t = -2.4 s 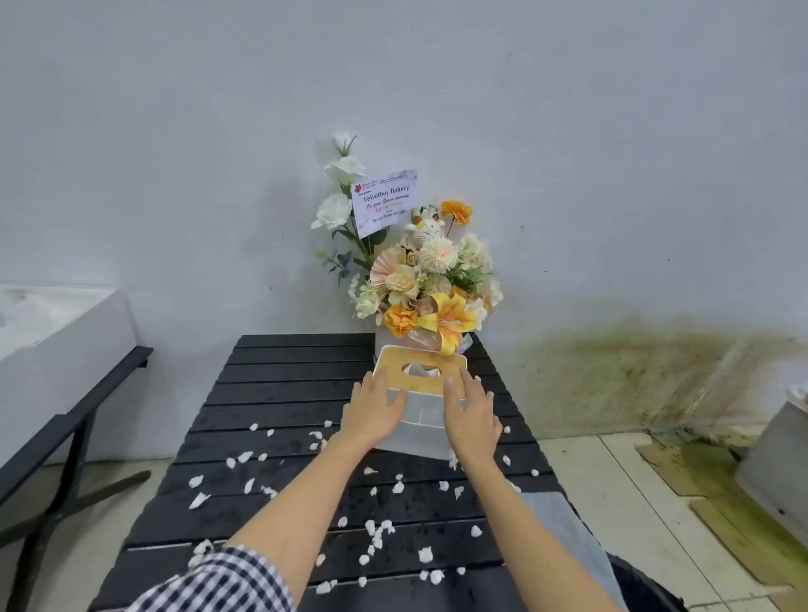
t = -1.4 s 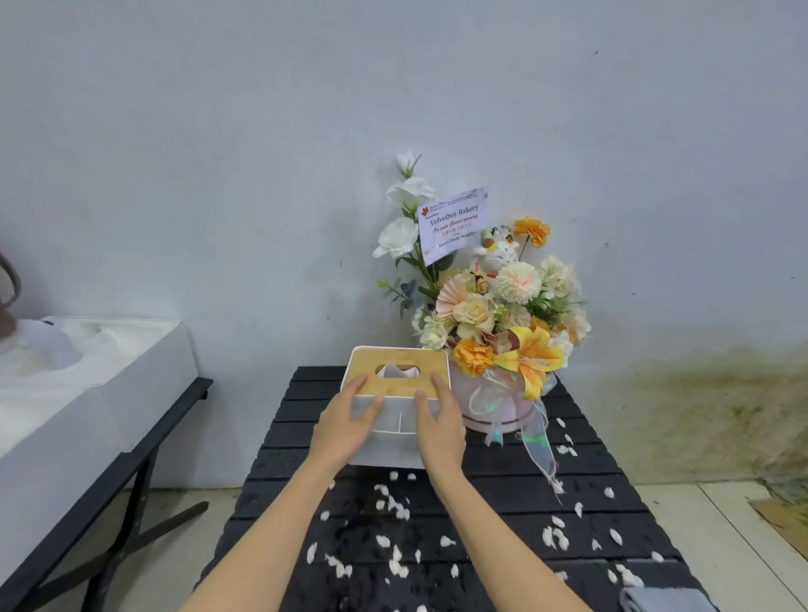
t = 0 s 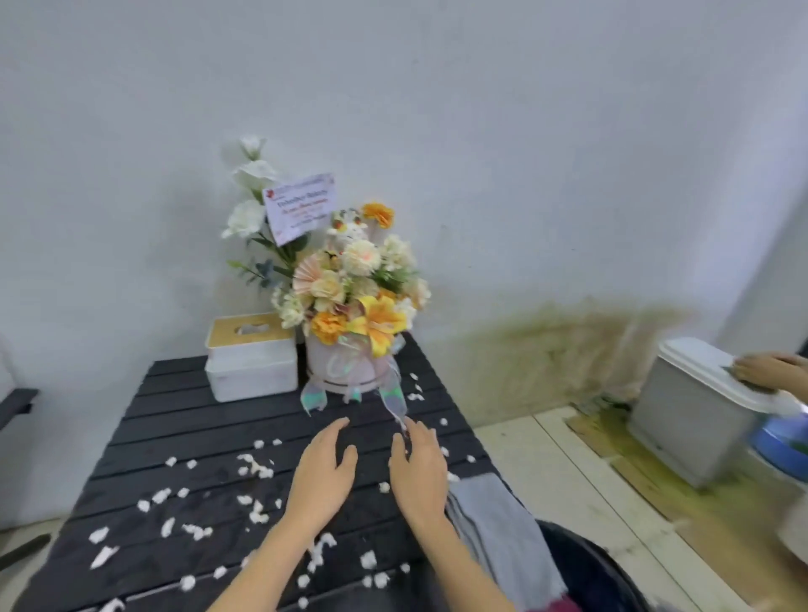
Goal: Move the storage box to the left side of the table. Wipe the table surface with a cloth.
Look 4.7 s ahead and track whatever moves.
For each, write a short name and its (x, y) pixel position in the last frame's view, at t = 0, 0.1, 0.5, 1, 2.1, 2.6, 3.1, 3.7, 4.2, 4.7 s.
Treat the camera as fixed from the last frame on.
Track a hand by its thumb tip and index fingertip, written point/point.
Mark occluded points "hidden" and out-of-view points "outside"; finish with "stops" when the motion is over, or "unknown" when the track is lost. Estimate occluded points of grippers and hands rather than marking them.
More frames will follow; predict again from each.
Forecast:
grey cloth: (502, 536) (502, 536) (491, 532) (492, 534) (500, 533) (504, 537) (462, 510) (377, 520) (405, 486) (426, 479)
left hand: (355, 440)/(348, 411) (385, 456)/(377, 425) (407, 487)/(406, 460) (374, 488)/(378, 463) (334, 503)/(326, 470) (343, 505)/(328, 476) (281, 502)/(278, 485) (271, 531)/(275, 499) (341, 499)/(338, 470) (363, 475)/(360, 450)
right hand: (398, 434)/(407, 415) (435, 451)/(444, 430) (458, 516)/(471, 480) (457, 503)/(459, 528) (448, 514)/(475, 481) (457, 512)/(473, 523) (440, 497)/(446, 497) (329, 595)/(341, 536) (375, 506)/(374, 473) (395, 494)/(400, 459)

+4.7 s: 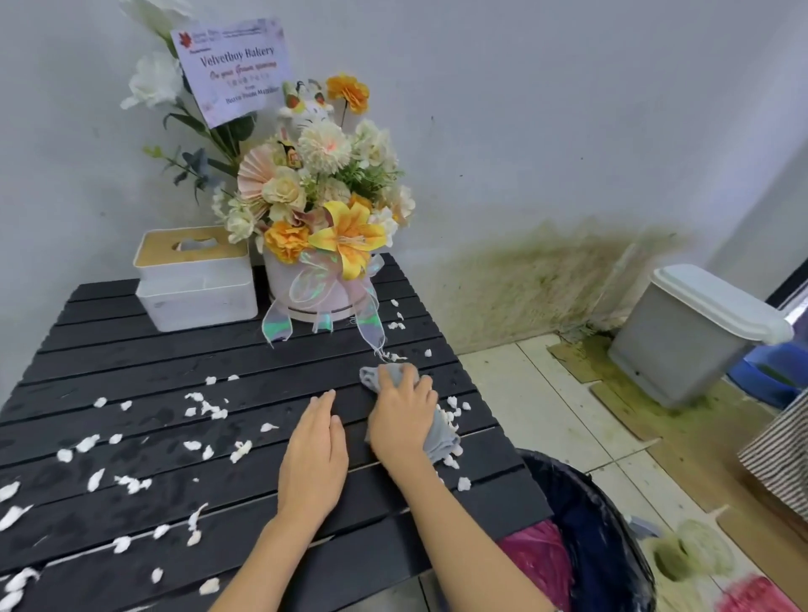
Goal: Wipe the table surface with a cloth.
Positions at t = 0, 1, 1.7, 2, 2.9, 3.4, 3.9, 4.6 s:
grey cloth: (408, 410) (404, 431) (429, 404) (408, 426) (429, 415) (500, 468) (543, 464) (484, 453)
left hand: (335, 415)/(332, 387) (336, 437)/(326, 405) (328, 441)/(325, 411) (323, 432)/(321, 404) (324, 428)/(327, 407) (326, 428)/(330, 409) stops
right hand: (374, 432)/(379, 394) (389, 403)/(382, 382) (420, 381)/(445, 356) (392, 419)/(404, 377) (403, 403)/(416, 359) (471, 457)/(484, 406) (551, 439)/(552, 392) (482, 437)/(496, 396)

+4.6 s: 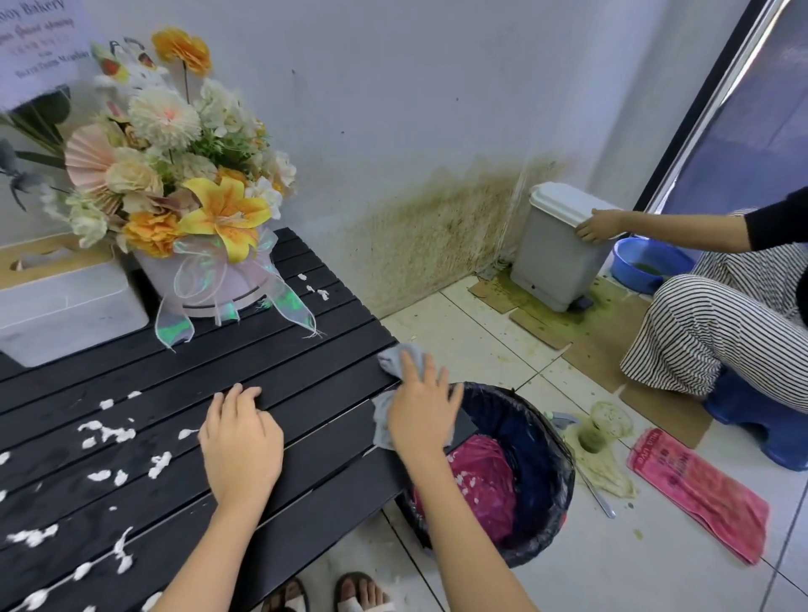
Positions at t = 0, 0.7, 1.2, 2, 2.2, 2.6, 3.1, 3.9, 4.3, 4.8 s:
grey cloth: (412, 395) (381, 385) (366, 303) (321, 319) (324, 346) (288, 309) (325, 276) (356, 365) (311, 320) (358, 374)
left hand: (252, 419)/(255, 400) (258, 419)/(256, 398) (262, 374)/(255, 362) (272, 362)/(255, 342) (246, 366)/(227, 339) (238, 365)/(227, 339) (246, 366)/(238, 344) (256, 383)/(248, 352) (276, 410)/(257, 384) (253, 395)/(250, 360)
right hand: (406, 381)/(413, 342) (370, 383)/(368, 341) (364, 283)/(357, 254) (320, 327)/(296, 333) (331, 337)/(299, 339) (291, 314)/(259, 314) (328, 264)/(308, 251) (363, 371)/(333, 372) (306, 318)/(279, 305) (377, 366)/(337, 377)

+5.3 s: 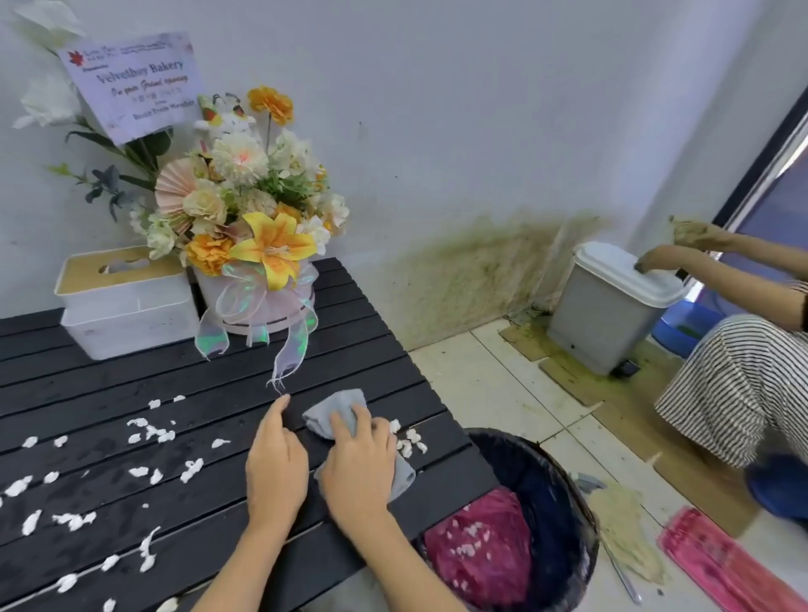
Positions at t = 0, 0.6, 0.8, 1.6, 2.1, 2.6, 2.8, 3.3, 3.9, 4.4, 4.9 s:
grey cloth: (355, 442) (510, 458) (459, 419) (381, 416) (331, 457) outside outside outside (176, 528) (142, 575) outside
left hand: (283, 429)/(286, 393) (329, 438)/(337, 425) (320, 438)/(329, 417) (277, 460)/(284, 426) outside/(29, 575) outside outside outside outside outside outside
right hand: (321, 488)/(319, 445) (520, 442)/(518, 416) (450, 399)/(451, 371) (377, 418)/(374, 389) (343, 442)/(334, 416) outside outside outside (171, 527)/(170, 500) (145, 599)/(133, 556) outside

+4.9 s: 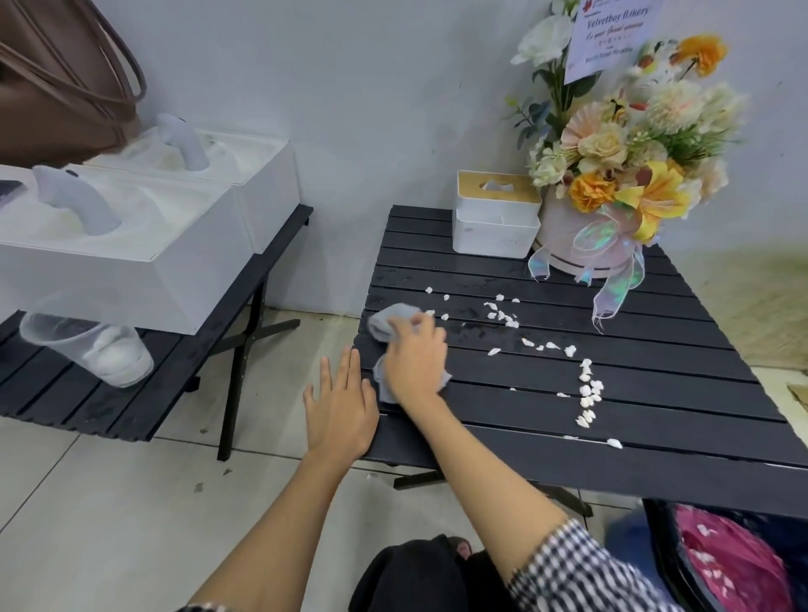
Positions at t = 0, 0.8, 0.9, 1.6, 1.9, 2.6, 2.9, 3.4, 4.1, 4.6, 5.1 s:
grey cloth: (403, 350) (518, 389) (516, 402) (542, 369) (634, 389) (689, 418) (629, 384) (715, 421) (739, 444) outside (806, 465)
left hand: (365, 378)/(352, 347) (450, 378)/(438, 347) (462, 383)/(452, 350) (499, 371)/(500, 351) (499, 375)/(503, 353) (532, 373)/(528, 363) (564, 376)/(569, 361) (599, 384)/(589, 355) (604, 386)/(588, 357) (608, 385)/(585, 364) (602, 383)/(594, 355)
right hand: (402, 341)/(396, 323) (512, 398)/(506, 372) (501, 423)/(498, 388) (532, 359)/(527, 340) (643, 388)/(636, 369) (694, 424)/(676, 395) (607, 390)/(597, 367) (705, 419)/(720, 376) (718, 440)/(729, 395) (794, 432)/(804, 386) (772, 467)/(803, 437)

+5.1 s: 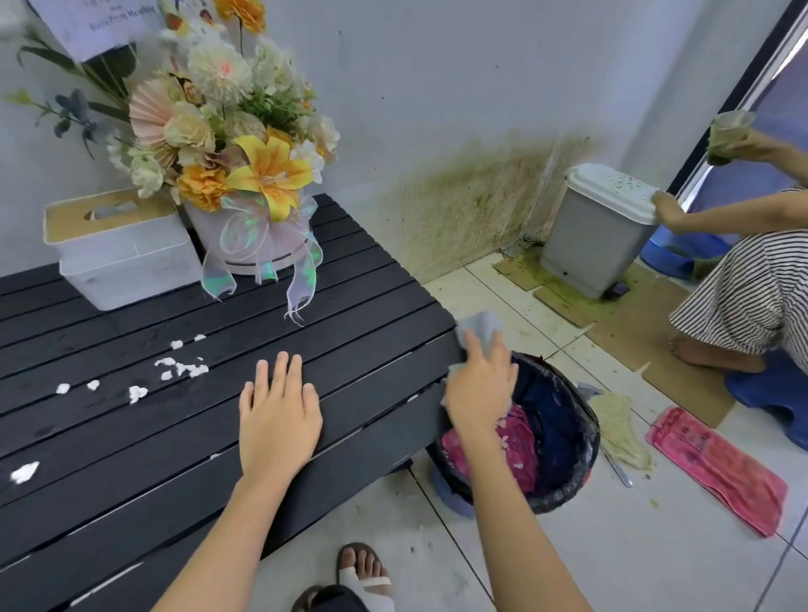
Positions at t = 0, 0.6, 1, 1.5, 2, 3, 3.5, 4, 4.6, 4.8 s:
grey cloth: (476, 355) (278, 408) (325, 391) (298, 419) (329, 398) (274, 438) (295, 422) (338, 447) (325, 459) (295, 447)
left hand: (306, 384)/(295, 356) (180, 468)/(172, 446) (174, 462)/(168, 437) (172, 458)/(166, 430) (173, 455)/(167, 428) (154, 477)/(133, 434) (150, 477)/(133, 435) (155, 477)/(139, 439) stops
right hand: (459, 370)/(467, 332) (217, 430)/(250, 393) (282, 378)/(285, 360) (304, 400)/(256, 422) (305, 390)/(283, 399) (249, 426)/(229, 435) (269, 417)/(244, 427) (307, 441)/(285, 452) (292, 453)/(275, 458) (259, 437)/(256, 427)

